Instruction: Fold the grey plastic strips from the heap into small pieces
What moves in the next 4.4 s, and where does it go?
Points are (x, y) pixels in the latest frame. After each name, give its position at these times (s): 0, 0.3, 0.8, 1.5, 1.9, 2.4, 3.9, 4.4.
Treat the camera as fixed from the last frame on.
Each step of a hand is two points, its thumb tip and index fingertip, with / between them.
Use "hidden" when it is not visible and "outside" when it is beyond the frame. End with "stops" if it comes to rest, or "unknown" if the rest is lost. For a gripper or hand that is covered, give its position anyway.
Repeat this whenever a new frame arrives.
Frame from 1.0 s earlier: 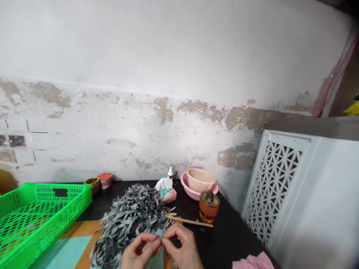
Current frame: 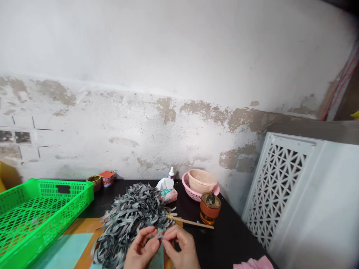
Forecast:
small grey plastic strip: (160, 237) (161, 237) (161, 238) (161, 246) (162, 248) (162, 246) (165, 250) (161, 243)
left hand: (159, 241)/(153, 231) (160, 241)/(155, 231) (161, 243)/(156, 236) (167, 250)/(163, 243) (169, 251)/(166, 240) (164, 245)/(163, 245) (167, 246)/(167, 251) (160, 240)/(156, 241)
right hand: (164, 240)/(165, 246) (166, 241)/(164, 249) (167, 242)/(162, 246) (162, 249)/(164, 246) (162, 249)/(167, 240) (161, 249)/(165, 241) (163, 253)/(166, 248) (164, 245)/(166, 247)

